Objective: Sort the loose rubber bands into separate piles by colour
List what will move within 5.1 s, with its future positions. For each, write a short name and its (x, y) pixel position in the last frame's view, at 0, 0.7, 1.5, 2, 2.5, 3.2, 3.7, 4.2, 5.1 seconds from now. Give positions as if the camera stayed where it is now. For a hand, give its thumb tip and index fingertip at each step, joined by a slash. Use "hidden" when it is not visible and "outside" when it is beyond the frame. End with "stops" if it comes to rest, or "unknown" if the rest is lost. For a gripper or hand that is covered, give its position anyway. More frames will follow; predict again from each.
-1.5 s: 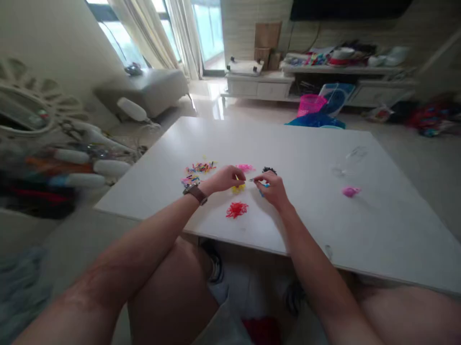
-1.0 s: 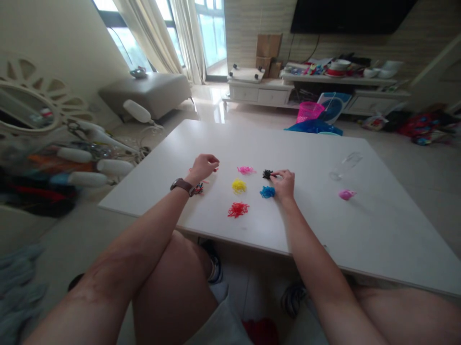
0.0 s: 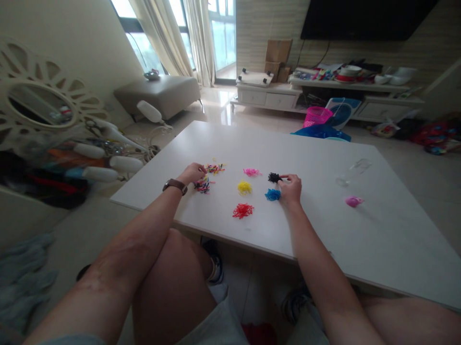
small bunch of mixed rubber bands: hidden hidden hidden (208, 171) (229, 178) (251, 187) (252, 188) (257, 186) (265, 182)
left hand: (204, 177)/(207, 175) (209, 175)/(207, 174) (210, 175)/(208, 175) (212, 174)/(208, 176) (231, 180)/(227, 179) (253, 190)/(248, 189) (249, 191)/(249, 191) (253, 188)/(253, 188) (239, 176)/(242, 175)
right hand: (282, 181)/(280, 177) (283, 182)/(280, 179) (282, 182)/(280, 180) (282, 181)/(280, 180) (272, 181)/(270, 180) (251, 188)/(251, 185) (252, 188)/(253, 188) (255, 185)/(258, 187) (266, 179)/(268, 181)

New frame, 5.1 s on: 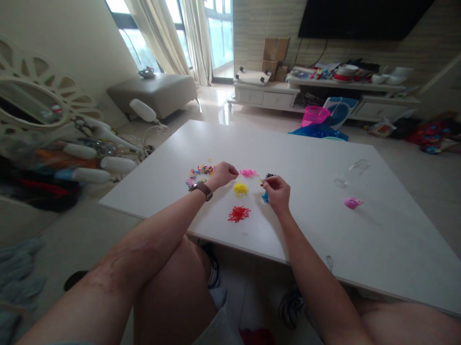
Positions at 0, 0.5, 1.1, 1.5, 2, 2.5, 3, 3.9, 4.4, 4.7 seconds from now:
small bunch of mixed rubber bands: (261, 184) (263, 184) (262, 182) (268, 183) (276, 187) hidden hidden hidden hidden hidden
pink rubber band: (238, 175) (246, 170) hidden hidden hidden hidden hidden hidden hidden hidden
left hand: (235, 177)/(238, 177) (245, 174)/(247, 170) (261, 181)/(263, 179) (259, 182)/(261, 180) (250, 178)/(250, 180) (242, 183)/(244, 182) (235, 178)/(237, 178) (200, 191)/(200, 188) (196, 195)/(196, 192) (194, 197)/(194, 192)
right hand: (263, 181)/(265, 183) (264, 180)/(267, 183) (263, 181)/(266, 182) (269, 179)/(271, 181) (277, 186)/(275, 189) (275, 188)/(274, 191) (276, 184)/(276, 187) (278, 180)/(278, 185) stops

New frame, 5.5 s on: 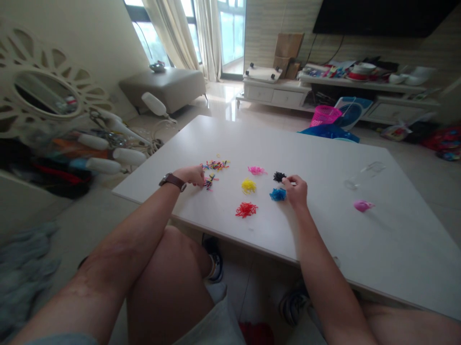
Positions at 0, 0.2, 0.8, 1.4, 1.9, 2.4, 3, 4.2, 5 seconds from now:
small bunch of mixed rubber bands: hidden (206, 176) (204, 172) (206, 173) (243, 182) (256, 183) (258, 182) (261, 180) (260, 179)
left hand: (200, 189)/(201, 186) (204, 180)/(202, 179) (204, 177)/(204, 174) (205, 177)/(206, 175) (243, 185)/(242, 179) (257, 188)/(256, 182) (256, 181)/(257, 179) (259, 182)/(261, 182) (260, 180)/(260, 182)
right hand: (284, 178)/(284, 183) (284, 178)/(284, 183) (283, 178)/(283, 183) (283, 178)/(283, 183) (258, 188)/(258, 188) (256, 186)/(257, 184) (261, 184)/(261, 184) (263, 183)/(266, 182) (264, 182)/(264, 182)

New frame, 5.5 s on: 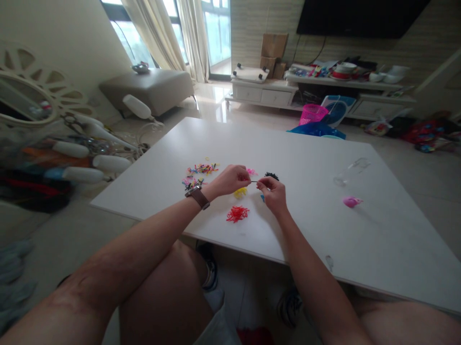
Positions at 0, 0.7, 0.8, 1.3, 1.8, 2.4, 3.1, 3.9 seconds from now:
black rubber band: (255, 182) (277, 178) (277, 177) hidden hidden hidden hidden hidden
red rubber band: hidden hidden hidden hidden hidden (265, 176) (247, 192) (239, 206)
left hand: (249, 182)/(249, 185) (247, 181)/(250, 183) (247, 181)/(250, 183) (253, 182)/(247, 181) (256, 185)/(252, 182) (241, 174)/(244, 171) (235, 174)/(239, 173) (231, 176)/(237, 174)
right hand: (258, 182)/(259, 184) (278, 176)/(278, 177) (278, 176)/(278, 178) (263, 180)/(263, 179) (259, 181)/(257, 183) (268, 177)/(266, 178) (249, 192)/(249, 192) (240, 208)/(239, 210)

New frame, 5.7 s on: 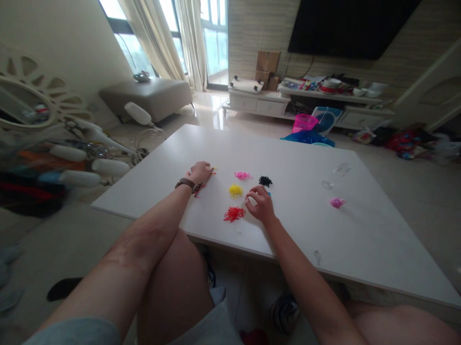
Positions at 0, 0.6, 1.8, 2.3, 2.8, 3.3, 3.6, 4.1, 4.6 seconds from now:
yellow rubber band: (214, 171) (220, 173) (236, 190) (234, 187) (235, 187) hidden hidden hidden hidden
left hand: (212, 171)/(213, 168) (220, 173)/(221, 172) (237, 192)/(237, 190) (231, 189)/(235, 188) (232, 189)/(236, 187) (206, 185)/(208, 180) (202, 187)/(206, 183) (206, 179)/(208, 178) (210, 183)/(211, 181)
right hand: (247, 198)/(246, 200) (250, 196)/(249, 200) (250, 203)/(250, 200) (254, 206)/(251, 205) stops

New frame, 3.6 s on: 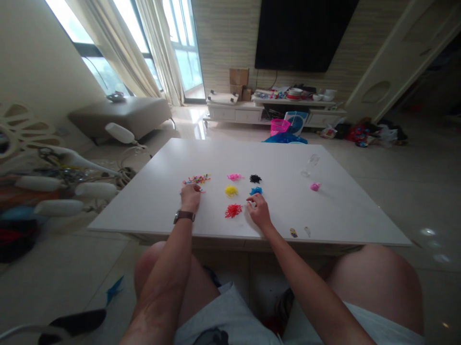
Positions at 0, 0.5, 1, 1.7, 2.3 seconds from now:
small bunch of mixed rubber bands: hidden hidden (205, 188) (213, 186) (242, 199)
left hand: (197, 194)/(201, 189) (201, 186)/(202, 184) (204, 189)/(205, 187) (214, 183)/(211, 181) (244, 204)/(241, 196)

